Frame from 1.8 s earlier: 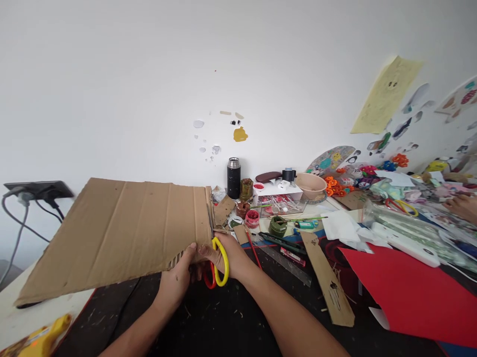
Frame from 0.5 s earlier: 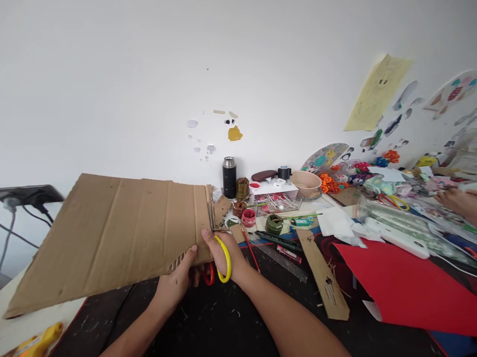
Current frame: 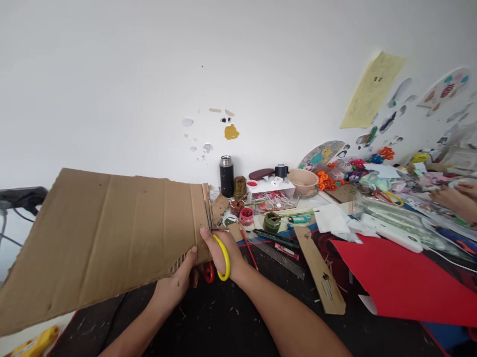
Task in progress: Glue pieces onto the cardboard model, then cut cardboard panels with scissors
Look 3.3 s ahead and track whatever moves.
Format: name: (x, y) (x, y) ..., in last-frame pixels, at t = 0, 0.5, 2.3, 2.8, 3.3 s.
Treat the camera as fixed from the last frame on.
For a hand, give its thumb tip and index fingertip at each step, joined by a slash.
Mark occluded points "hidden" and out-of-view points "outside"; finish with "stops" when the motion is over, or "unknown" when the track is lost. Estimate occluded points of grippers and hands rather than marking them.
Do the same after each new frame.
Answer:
left hand: (198, 246)/(194, 285) (199, 246)/(195, 286) (195, 245)/(192, 275) (190, 244)/(189, 275) unknown
right hand: (201, 226)/(195, 246) (200, 227)/(194, 243) (193, 234)/(194, 250) (192, 236)/(193, 250) (194, 232)/(200, 242)

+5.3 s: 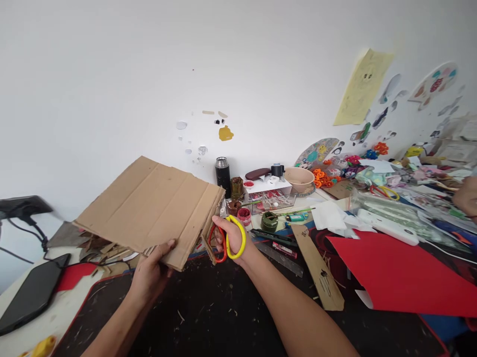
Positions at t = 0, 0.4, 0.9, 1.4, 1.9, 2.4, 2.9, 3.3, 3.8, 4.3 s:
brown cardboard sheet: (155, 210) (164, 213) (150, 209) (161, 214) (148, 208) (150, 209) (134, 208) (136, 208) (149, 203) (159, 208)
scissors with yellow and red handles: (227, 229) (226, 228) (228, 228) (228, 226) (229, 226) (229, 225) (234, 222) stops
narrow cardboard strip: (209, 234) (209, 234) (212, 235) (211, 233) (213, 234) (211, 235) (217, 235) (219, 234) (221, 230) (216, 233)
left hand: (177, 240)/(171, 248) (174, 240)/(170, 251) (185, 241)/(178, 259) (181, 239)/(178, 249) (184, 240)/(179, 257) (180, 242)/(175, 259) (188, 248)/(181, 252) (190, 247)/(185, 248) (187, 241)/(176, 265) (188, 240)/(182, 259)
right hand: (212, 215)/(219, 232) (211, 216)/(217, 233) (214, 216)/(219, 230) (213, 214)/(217, 230) (215, 215)/(219, 227) (215, 211)/(218, 226) (219, 208)/(225, 219) stops

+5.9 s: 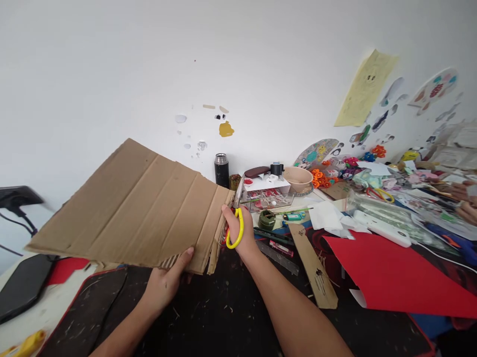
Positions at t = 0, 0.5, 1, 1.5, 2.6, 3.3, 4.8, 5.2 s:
brown cardboard sheet: (143, 212) (148, 210) (142, 211) (154, 211) (178, 205) (160, 202) (185, 202) (187, 204)
scissors with yellow and red handles: hidden (235, 216) (233, 217) (232, 220) (229, 225) (231, 218) (241, 218) (236, 215)
narrow cardboard strip: (220, 233) (218, 234) (215, 233) (215, 235) (204, 242) (200, 233) (182, 261) (168, 257)
left hand: (195, 246)/(188, 272) (194, 245)/(187, 269) (193, 245)/(188, 272) (191, 247)/(184, 243) (186, 243)/(183, 239) (180, 238)/(173, 231) (167, 236)/(162, 232) (164, 228)/(147, 241)

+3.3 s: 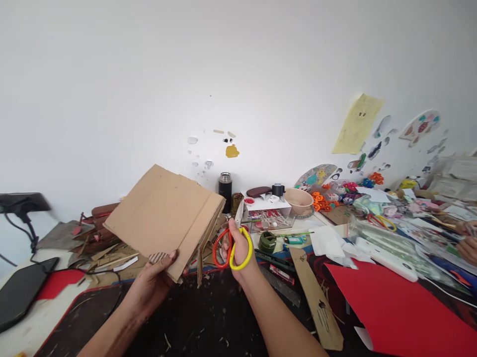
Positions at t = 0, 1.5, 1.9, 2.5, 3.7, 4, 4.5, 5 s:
brown cardboard sheet: (166, 217) (190, 219) (192, 221) (195, 210) (200, 211) (209, 211) (209, 208) (204, 206)
scissors with yellow and red handles: (233, 238) (242, 238) (238, 235) (233, 251) (226, 259) stops
narrow cardboard strip: (200, 252) (183, 280) (168, 275) (163, 254) (169, 256) (167, 242) (166, 241) (169, 251)
left hand: (181, 256)/(175, 248) (169, 253)/(164, 248) (166, 244)/(149, 256) unknown
right hand: (230, 216)/(226, 239) (235, 215)/(224, 225) (224, 221)/(226, 237) (220, 225)/(217, 232) (218, 230)/(214, 233) stops

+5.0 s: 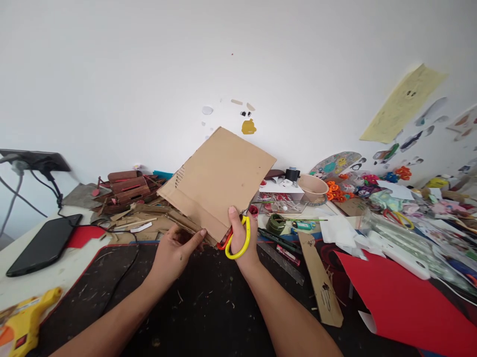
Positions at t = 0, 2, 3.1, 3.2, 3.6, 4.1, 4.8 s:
brown cardboard sheet: (218, 181) (189, 203) (149, 185) (150, 186) (155, 188) (162, 194) (164, 202)
scissors with yellow and red handles: (238, 234) (228, 231) (218, 233) stops
narrow cardboard strip: (181, 220) (334, 294) stops
left hand: (209, 231)/(200, 239) (162, 197)/(154, 191) (125, 195)/(125, 196) (126, 195)/(125, 196) (133, 197)/(130, 198) (139, 197)/(138, 200) (148, 204)/(141, 207)
right hand: (229, 207)/(227, 210) (208, 218)/(213, 229) (212, 218)/(202, 227) (209, 222)/(201, 228) (210, 228)/(196, 227) (204, 223)/(199, 229) (205, 221)/(206, 232)

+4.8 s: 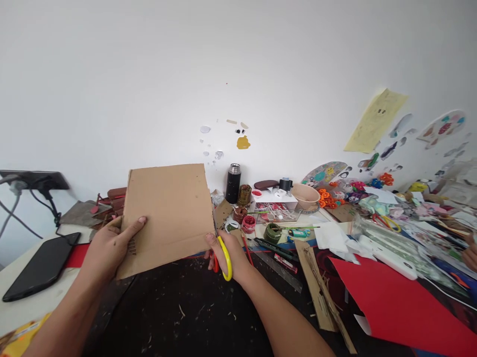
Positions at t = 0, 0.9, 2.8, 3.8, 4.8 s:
left hand: (153, 219)/(145, 223) (156, 221)/(146, 224) (150, 218)/(142, 222) (161, 223)/(151, 224) (161, 225)/(151, 224)

